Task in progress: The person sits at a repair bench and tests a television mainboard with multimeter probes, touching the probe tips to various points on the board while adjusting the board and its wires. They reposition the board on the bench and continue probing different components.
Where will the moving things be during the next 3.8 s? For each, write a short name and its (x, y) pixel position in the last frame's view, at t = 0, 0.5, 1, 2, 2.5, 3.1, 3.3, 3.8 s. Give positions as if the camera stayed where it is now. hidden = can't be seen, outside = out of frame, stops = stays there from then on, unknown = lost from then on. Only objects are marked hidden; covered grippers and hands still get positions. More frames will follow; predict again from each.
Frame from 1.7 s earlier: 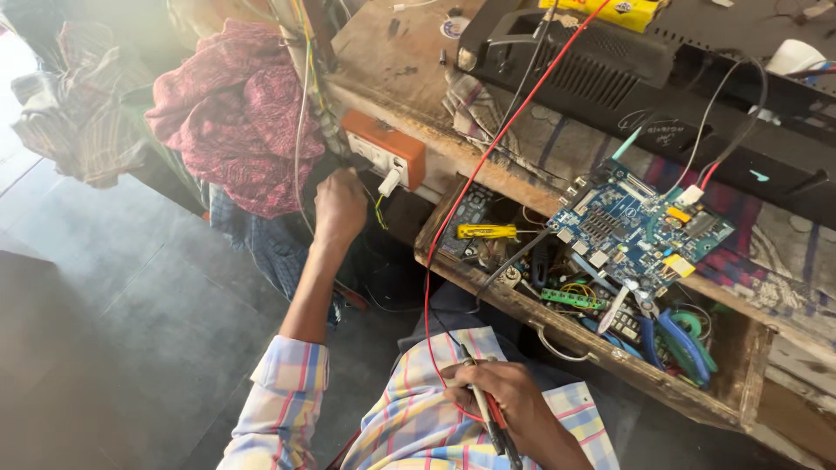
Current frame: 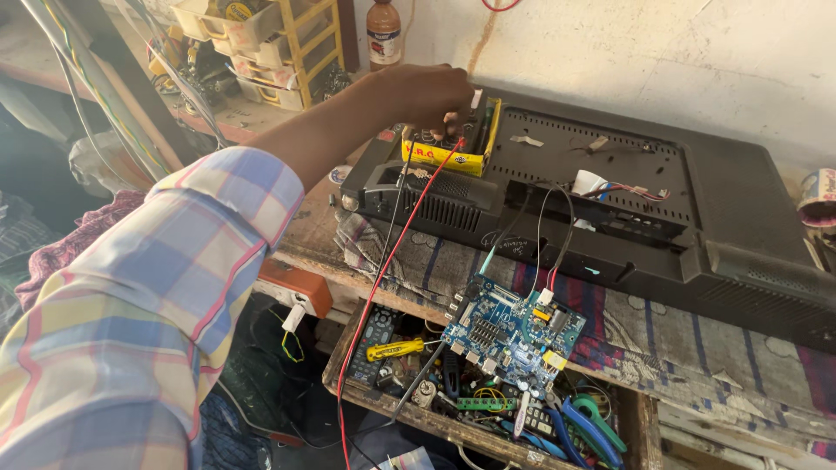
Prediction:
red multimeter probe: hidden hidden hidden outside outside outside outside (599, 437)
black and beige multimeter probe: hidden hidden hidden outside outside (448, 394) (463, 386) (473, 383)

